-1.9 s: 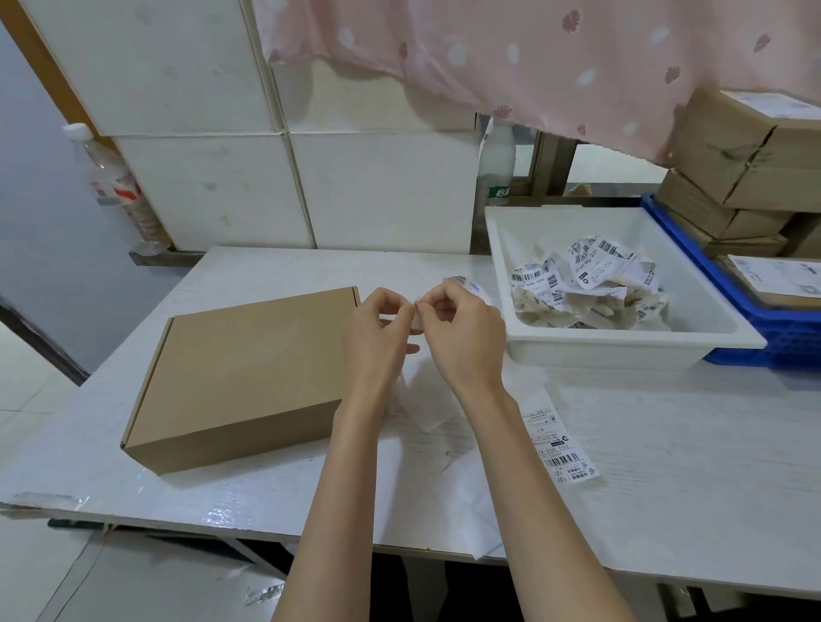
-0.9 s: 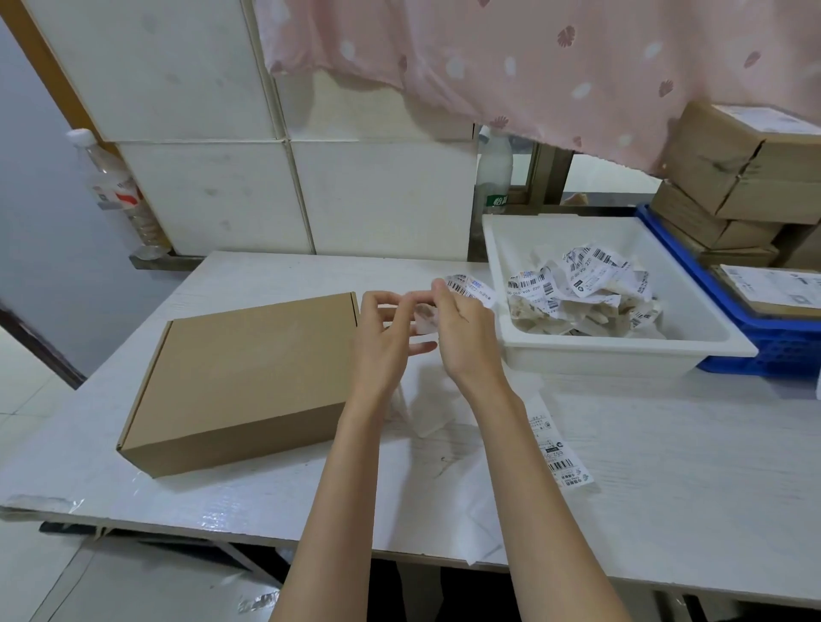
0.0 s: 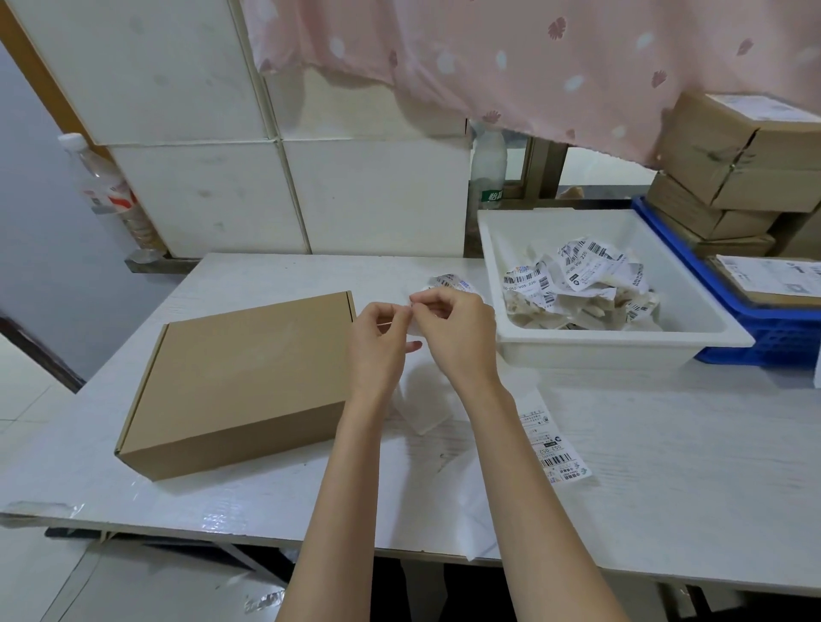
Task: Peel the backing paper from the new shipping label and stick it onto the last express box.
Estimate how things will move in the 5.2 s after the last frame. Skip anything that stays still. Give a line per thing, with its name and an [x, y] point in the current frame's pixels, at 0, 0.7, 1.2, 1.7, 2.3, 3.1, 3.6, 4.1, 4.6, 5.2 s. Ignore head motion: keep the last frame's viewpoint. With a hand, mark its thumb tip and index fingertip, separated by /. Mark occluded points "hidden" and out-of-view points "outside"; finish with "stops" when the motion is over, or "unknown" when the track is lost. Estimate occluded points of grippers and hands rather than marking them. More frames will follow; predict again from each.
white printed shipping label: [416, 322] [418, 322] [419, 332] [431, 330] [437, 313] [444, 290] [447, 302] [440, 286] [452, 299] [413, 289]
translucent white backing paper: hidden hidden hidden [413, 326] [400, 318] [417, 312] [403, 313] [409, 303] [401, 310] [375, 301]
left hand: [400, 307]/[405, 315] [389, 315]/[397, 325] [407, 301]/[411, 320] [397, 308]/[401, 321] [374, 305]/[380, 311] [432, 308]/[422, 327] [372, 316]/[397, 324] [395, 280]/[391, 303] [411, 322]/[418, 316] [381, 315]/[395, 302]
right hand: [418, 302]/[408, 300] [421, 304]/[407, 316] [415, 301]/[414, 309] [438, 297]/[434, 304] [449, 311]/[439, 313] [432, 310]/[434, 326] [451, 313]/[449, 321] [425, 302]/[437, 313] [441, 312]/[458, 303] [389, 307]/[419, 317]

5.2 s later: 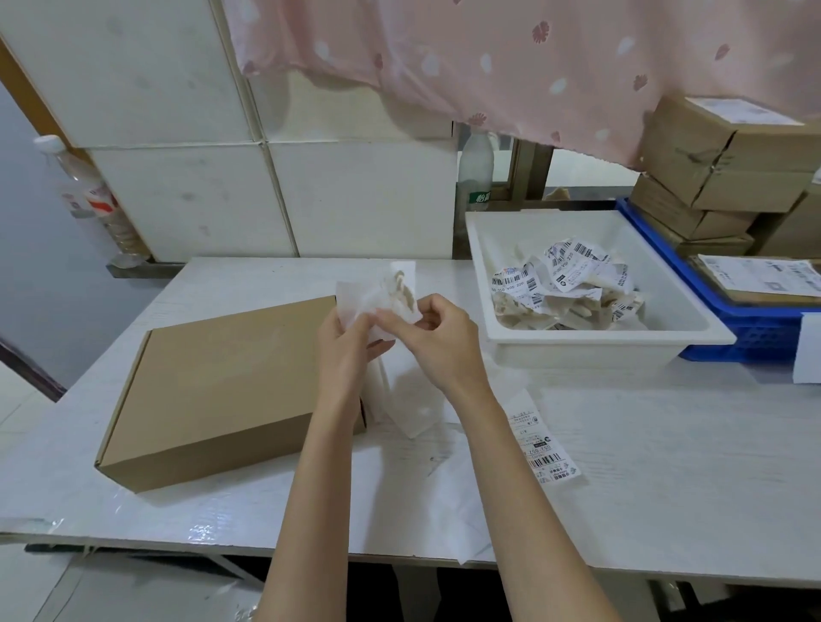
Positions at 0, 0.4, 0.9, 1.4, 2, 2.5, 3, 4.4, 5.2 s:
white printed shipping label: [402, 292] [423, 295] [420, 296] [425, 286] [426, 294] [430, 316] [431, 293] [457, 295] [426, 305]
translucent white backing paper: [363, 304] [381, 295] [365, 306] [358, 286] [361, 301] [356, 316] [357, 297] [359, 309] [348, 307]
left hand: [370, 319]/[383, 305] [390, 303]/[400, 317] [359, 312]/[386, 317] [376, 290]/[385, 294] [364, 291]/[378, 319] [350, 301]/[366, 302] [374, 277]/[388, 287] [395, 289]/[398, 316] [382, 287]/[381, 294]
right hand: [377, 310]/[407, 320] [414, 300]/[415, 311] [430, 299]/[427, 315] [390, 282]/[396, 305] [389, 274]/[404, 297] [430, 293]/[421, 307] [409, 308]/[408, 313] [418, 287]/[427, 300] [422, 288]/[421, 286]

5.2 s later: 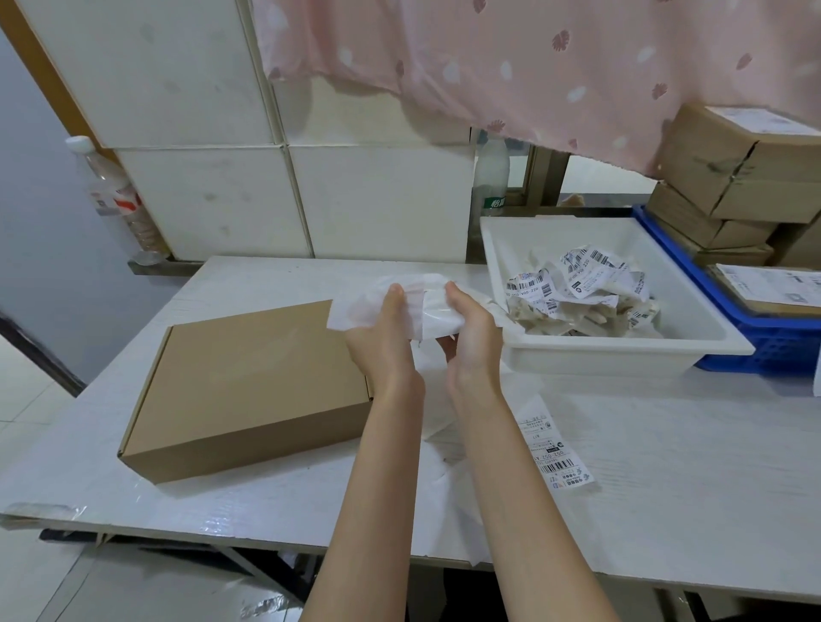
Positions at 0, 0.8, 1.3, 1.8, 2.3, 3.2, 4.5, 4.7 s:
white printed shipping label: [443, 308] [461, 289] [464, 305] [437, 291] [433, 269] [441, 280] [427, 280] [437, 289]
translucent white backing paper: [366, 308] [360, 294] [354, 308] [342, 313] [353, 285] [361, 292] [368, 276] [366, 278]
left hand: [400, 289]/[398, 296] [406, 285]/[410, 307] [394, 297]/[400, 308] [370, 292]/[377, 316] [412, 294]/[390, 301] [393, 310]/[404, 312] [398, 321]/[411, 322] [401, 321]/[413, 323]
right hand: [439, 291]/[438, 289] [422, 290]/[420, 323] [436, 291]/[432, 332] [396, 302]/[399, 300] [420, 306]/[414, 324] [442, 296]/[432, 316] [438, 294]/[417, 316] [434, 290]/[420, 317]

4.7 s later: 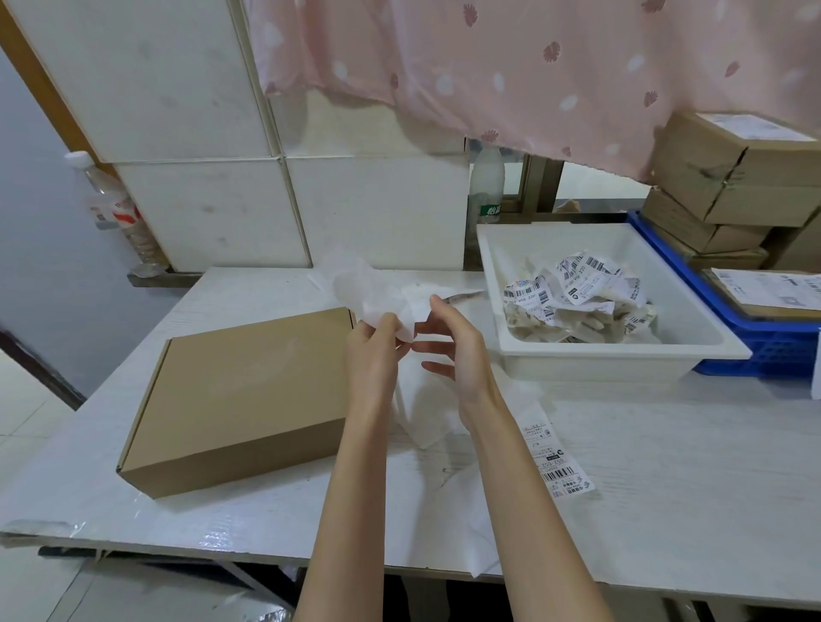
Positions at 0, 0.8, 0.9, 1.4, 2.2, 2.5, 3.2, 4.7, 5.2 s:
white printed shipping label: [434, 299] [423, 292] [420, 263] [439, 282] [433, 303] [437, 308] [418, 303] [485, 274] [547, 178]
translucent white backing paper: [363, 289] [365, 297] [361, 295] [376, 305] [368, 305] [371, 305] [343, 283] [393, 322] [589, 281]
left hand: [398, 331]/[410, 332] [419, 314]/[415, 325] [414, 319]/[417, 323] [404, 332]/[407, 328] [389, 339]/[406, 331] [409, 311]/[396, 318] [385, 324]/[391, 325] [421, 311]/[393, 303] unknown
right hand: [431, 299]/[418, 327] [431, 310]/[452, 335] [431, 310]/[455, 335] [450, 321]/[445, 315] [447, 320]/[445, 321] [446, 317]/[435, 318] [403, 330]/[409, 322] [496, 283]/[511, 265] [560, 199]/[538, 165]

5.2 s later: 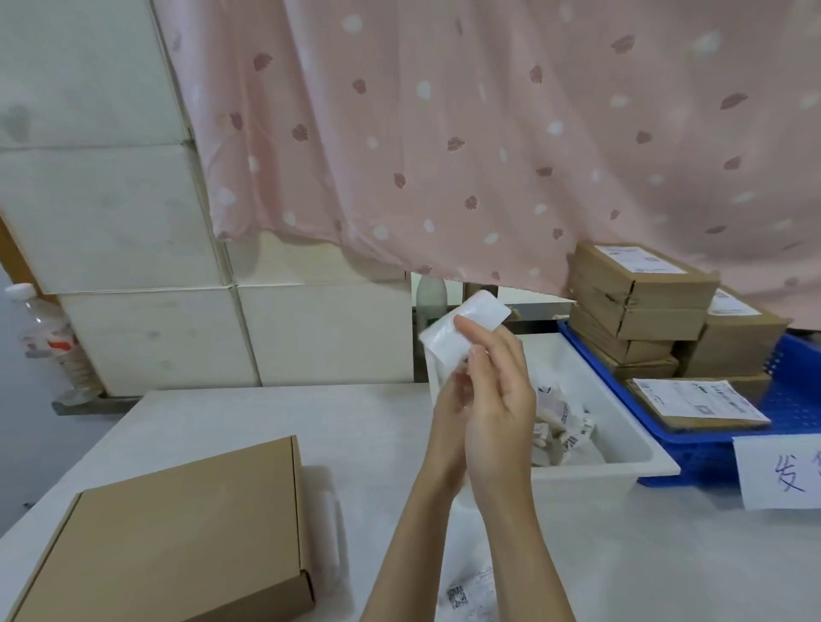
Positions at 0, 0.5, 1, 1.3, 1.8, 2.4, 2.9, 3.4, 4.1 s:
flat brown cardboard box: [173, 545] [173, 545] [173, 545] [173, 545] [173, 545] [173, 545] [173, 545] [173, 545] [172, 566]
white printed shipping label: [462, 328] [459, 345] [250, 432] [172, 478] [185, 498] [180, 522] [187, 527] stops
right hand: [476, 345]/[453, 319] [455, 369]/[457, 358] [228, 436]/[246, 426] [212, 441]/[244, 431] [231, 477]/[257, 453] [233, 499]/[253, 470] [243, 500]/[268, 469] [192, 533]/[194, 486] [260, 515]/[248, 479]

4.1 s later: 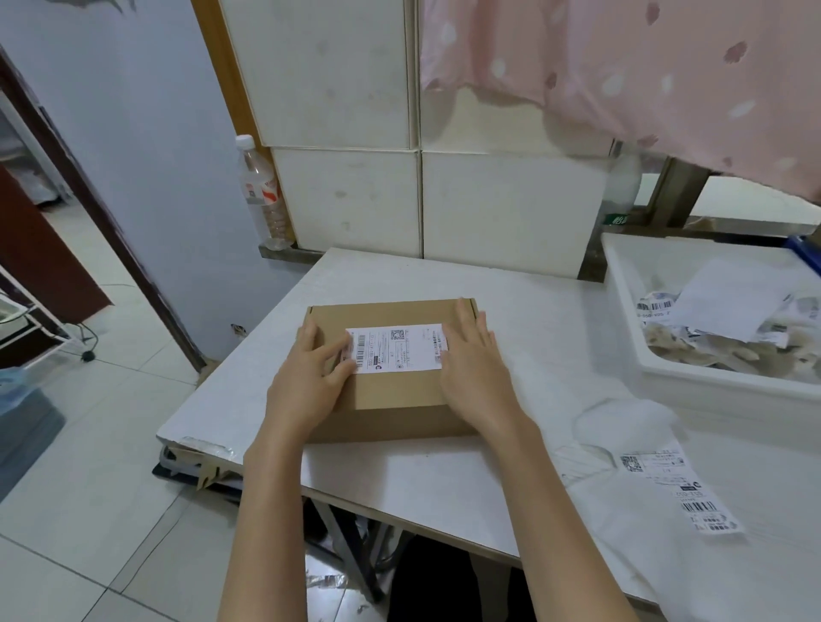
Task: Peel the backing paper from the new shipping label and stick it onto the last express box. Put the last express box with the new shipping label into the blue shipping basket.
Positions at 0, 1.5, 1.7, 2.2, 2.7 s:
flat brown cardboard box: [394, 368] outside outside outside outside
white printed shipping label: [396, 348] outside outside outside outside
left hand: [351, 354]/[350, 328] outside outside outside outside
right hand: [452, 352]/[438, 323] outside outside outside outside

